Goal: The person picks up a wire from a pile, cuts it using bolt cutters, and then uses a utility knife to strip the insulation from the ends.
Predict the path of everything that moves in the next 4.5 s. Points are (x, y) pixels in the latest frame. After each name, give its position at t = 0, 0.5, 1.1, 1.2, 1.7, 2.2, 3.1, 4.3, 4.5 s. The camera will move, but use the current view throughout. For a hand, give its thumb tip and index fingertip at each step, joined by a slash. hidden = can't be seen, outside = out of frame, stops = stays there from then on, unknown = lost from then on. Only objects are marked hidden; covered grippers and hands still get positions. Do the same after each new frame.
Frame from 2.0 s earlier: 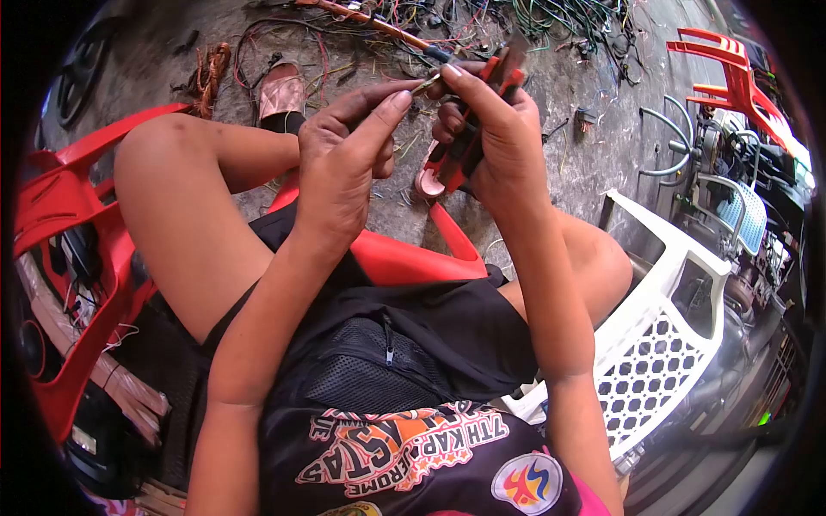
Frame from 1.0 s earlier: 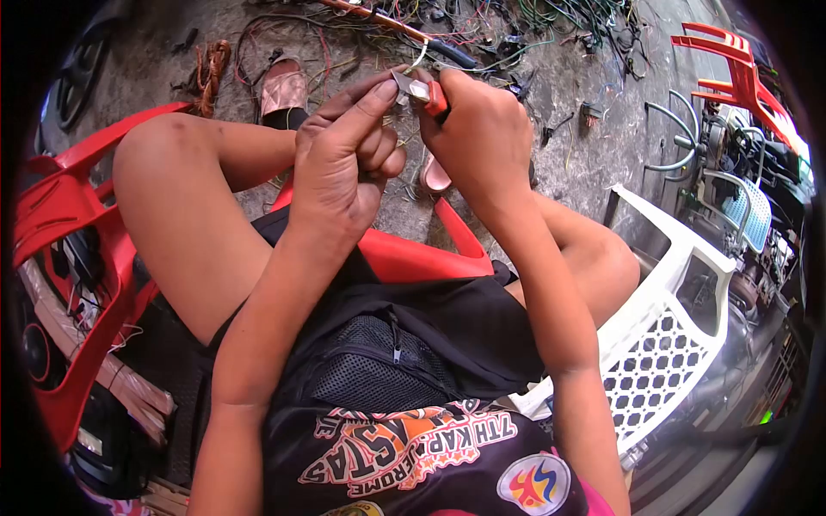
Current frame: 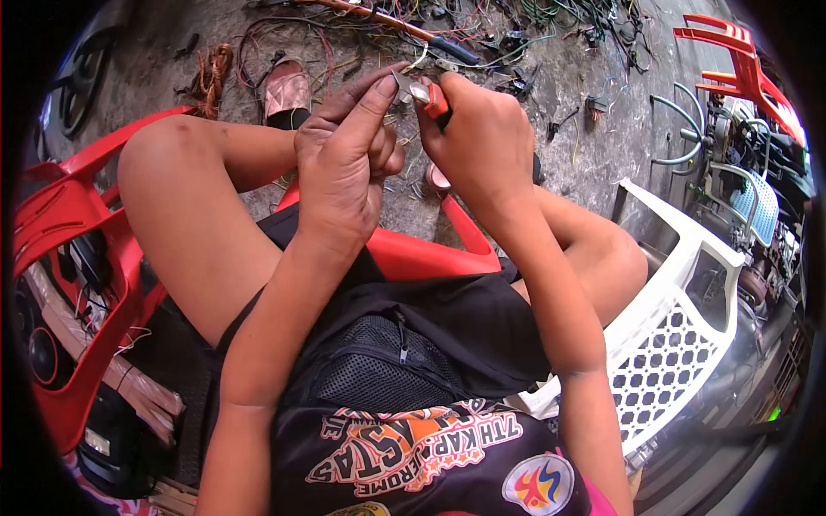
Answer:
red and black utility knife: (431, 99) (488, 92) (487, 111) (491, 110) (492, 120) (491, 118) (493, 115) (490, 106) (484, 105)
thin green wire with pale end: (413, 66) (414, 70) (427, 90) (430, 89) (437, 94) (434, 97) (440, 77) (425, 68) (437, 73)
left hand: (384, 83)/(398, 66) (381, 78)/(391, 68) (399, 100)/(403, 80) (405, 102)/(415, 79) (413, 108)/(422, 89) (419, 103)/(413, 98) (426, 92)/(432, 78) (398, 82)/(406, 68) (421, 91)/(427, 76)
right hand: (427, 99)/(448, 107) (434, 83)/(442, 79) (452, 73)/(459, 71) (454, 71)/(460, 70) (458, 77)/(464, 77) (456, 79)/(464, 74) (475, 57)/(474, 50) (477, 44)/(459, 41) (478, 38)/(449, 37)

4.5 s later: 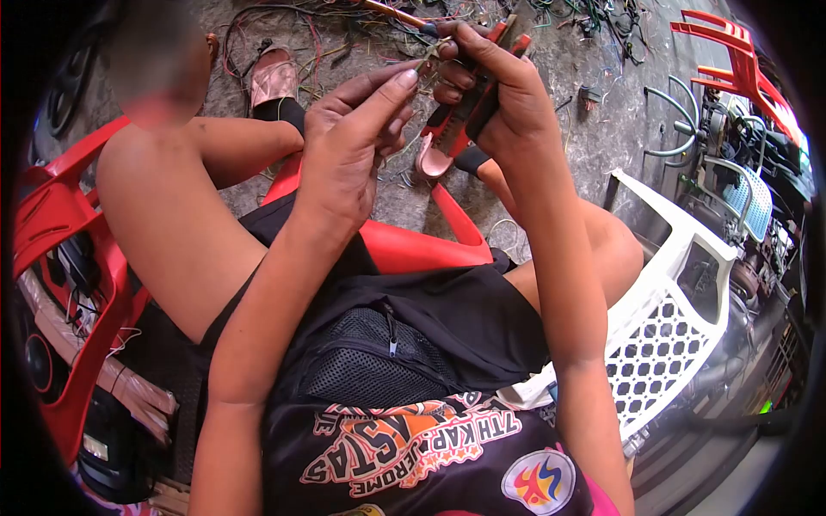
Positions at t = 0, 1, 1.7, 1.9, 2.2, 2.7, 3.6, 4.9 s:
red and black utility knife: (479, 93) (502, 84) (492, 101) (487, 104) (482, 117) (484, 116) (495, 136) (368, 247)
thin green wire with pale end: (430, 59) (437, 74) (446, 88) (445, 89) (443, 90) (444, 90) (441, 120) (351, 244)
left hand: (412, 78)/(419, 62) (410, 90)/(415, 72) (423, 101)/(428, 88) (425, 104)/(427, 91) (423, 103)/(423, 97) (422, 98)/(424, 88) (420, 134)/(420, 127) (350, 244)/(348, 248)
right hand: (474, 23)/(444, 21) (456, 47)/(463, 66) (456, 53)/(457, 77) (450, 56)/(451, 81) (457, 59)/(455, 78) (463, 54)/(460, 73) (461, 85)/(466, 102) (396, 267)/(392, 252)

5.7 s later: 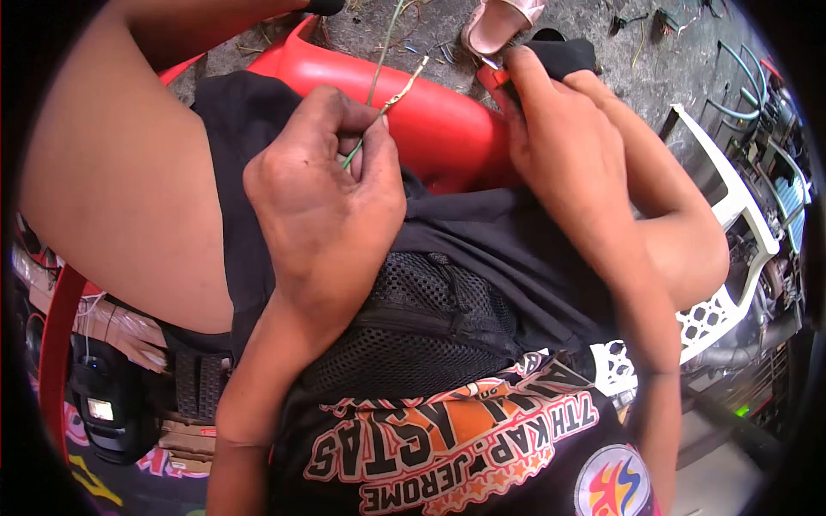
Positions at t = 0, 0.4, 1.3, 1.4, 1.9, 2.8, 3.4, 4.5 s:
red and black utility knife: (498, 85) (437, 105) (406, 91) (417, 85) (533, 48) (605, 209) (653, 280) (652, 295)
thin green wire with pale end: (386, 107) (392, 108) (385, 51) (390, 47) (408, 95) (566, 216) (602, 307) (603, 324)
left hand: (372, 127)/(365, 132) (384, 118)/(376, 116) (379, 135)/(377, 100) (385, 126)/(383, 97) (396, 106)/(380, 106) (536, 214)/(571, 217) (582, 315)/(608, 333) (585, 328)/(617, 353)
right hand: (515, 101)/(519, 72) (422, 122)/(423, 78) (424, 115)/(405, 69) (424, 108)/(409, 63) (464, 72)/(465, 39) (571, 221)/(608, 188) (606, 300)/(616, 281) (608, 315)/(605, 300)

